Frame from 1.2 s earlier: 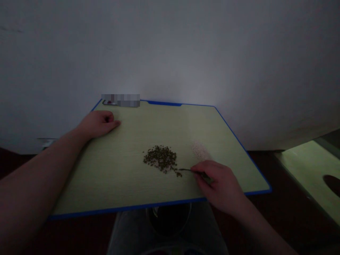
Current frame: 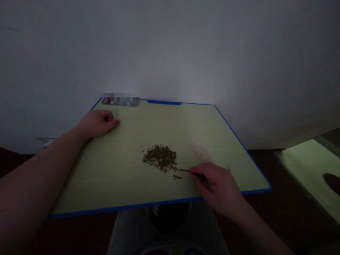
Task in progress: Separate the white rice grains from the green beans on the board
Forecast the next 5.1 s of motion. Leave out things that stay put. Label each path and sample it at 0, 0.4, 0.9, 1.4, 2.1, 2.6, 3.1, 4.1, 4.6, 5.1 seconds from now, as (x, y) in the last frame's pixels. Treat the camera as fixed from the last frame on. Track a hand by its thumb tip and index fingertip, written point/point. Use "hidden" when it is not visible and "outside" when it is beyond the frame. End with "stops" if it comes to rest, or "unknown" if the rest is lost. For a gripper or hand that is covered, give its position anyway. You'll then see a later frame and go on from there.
clear plastic protractor: (186, 172) (190, 169) (187, 167) (185, 162) (186, 157) (188, 158) (184, 163) (186, 171) (188, 166) (187, 162)
right hand: (197, 175)/(187, 175) (200, 172)/(191, 170) (197, 171)/(188, 168) (194, 166)/(186, 162) (195, 160)/(187, 156) (196, 161)/(188, 158) (195, 166)/(185, 164) (198, 173)/(188, 171) (197, 169)/(189, 166) (196, 166)/(188, 163)

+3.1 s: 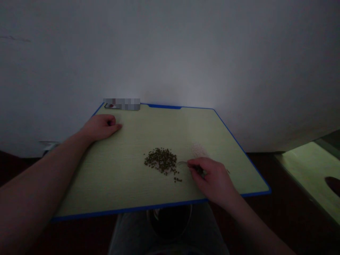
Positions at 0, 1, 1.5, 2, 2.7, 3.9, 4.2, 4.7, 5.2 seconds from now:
clear plastic protractor: (185, 166) (186, 173) (189, 168) (188, 164) (194, 163) (186, 166) (185, 165) (183, 170) (183, 171)
right hand: (195, 169)/(186, 167) (198, 175)/(189, 173) (198, 171)/(189, 169) (196, 168)/(189, 165) (201, 168)/(194, 165) (196, 169)/(187, 167) (193, 168)/(184, 166) (193, 171)/(185, 169) (194, 172)/(185, 170)

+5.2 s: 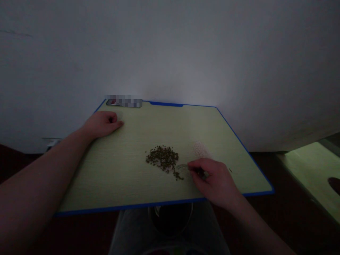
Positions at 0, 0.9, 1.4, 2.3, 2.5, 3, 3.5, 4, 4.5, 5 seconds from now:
clear plastic protractor: (184, 169) (186, 168) (183, 173) (179, 174) (176, 174) (174, 183) (178, 186) (177, 192) (162, 188) (171, 197)
small cluster of green beans: (178, 177) (178, 177) (177, 177) (176, 179) (175, 179) (175, 193) (177, 198) (167, 200) (166, 200) hidden
right hand: (195, 170)/(186, 169) (195, 170)/(187, 168) (195, 173)/(185, 172) (189, 173)/(180, 173) (185, 172)/(176, 173) (183, 179)/(172, 178) (187, 183)/(177, 176) (188, 193)/(180, 188) (171, 183)/(160, 179) (180, 192)/(170, 190)

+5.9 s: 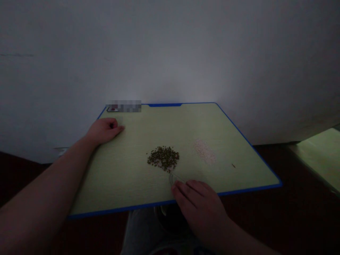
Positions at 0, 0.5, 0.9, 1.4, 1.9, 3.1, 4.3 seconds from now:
clear plastic protractor: (174, 181) (180, 179) (182, 172) (182, 173) (186, 170) (185, 170) (182, 171)
right hand: (182, 197)/(170, 189) (193, 195)/(178, 186) (194, 186)/(180, 179) (195, 188)/(180, 180) (197, 181)/(185, 176) (196, 181)/(186, 177) (196, 181)/(182, 177)

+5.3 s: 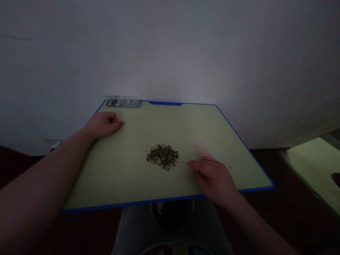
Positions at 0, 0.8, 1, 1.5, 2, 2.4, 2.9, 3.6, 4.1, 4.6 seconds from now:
clear plastic protractor: (184, 165) (182, 169) (181, 173) (182, 174) (173, 173) (175, 185) (181, 191) (172, 187) (186, 171) (175, 172)
right hand: (196, 168)/(183, 167) (190, 167)/(182, 168) (190, 170)/(182, 171) (190, 170)/(182, 170) (181, 169)/(172, 168) (181, 182)/(172, 180) (187, 187)/(179, 185) (187, 194)/(174, 193) (197, 185)/(183, 179) (184, 188)/(172, 181)

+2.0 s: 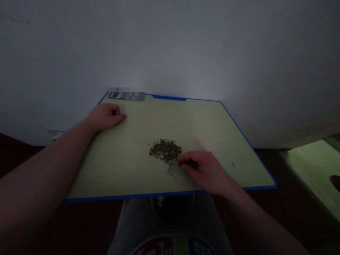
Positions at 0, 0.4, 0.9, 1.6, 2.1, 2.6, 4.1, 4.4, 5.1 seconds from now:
clear plastic protractor: (176, 168) (178, 180) (184, 186) (176, 181) (190, 166) (179, 167) (196, 162) (195, 160) (185, 163)
right hand: (185, 165)/(175, 163) (184, 177)/(175, 175) (191, 182)/(183, 180) (191, 190)/(177, 188) (201, 181)/(187, 174) (188, 183)/(175, 176) (210, 173)/(197, 167) (206, 171)/(195, 165) (196, 175)/(183, 168)

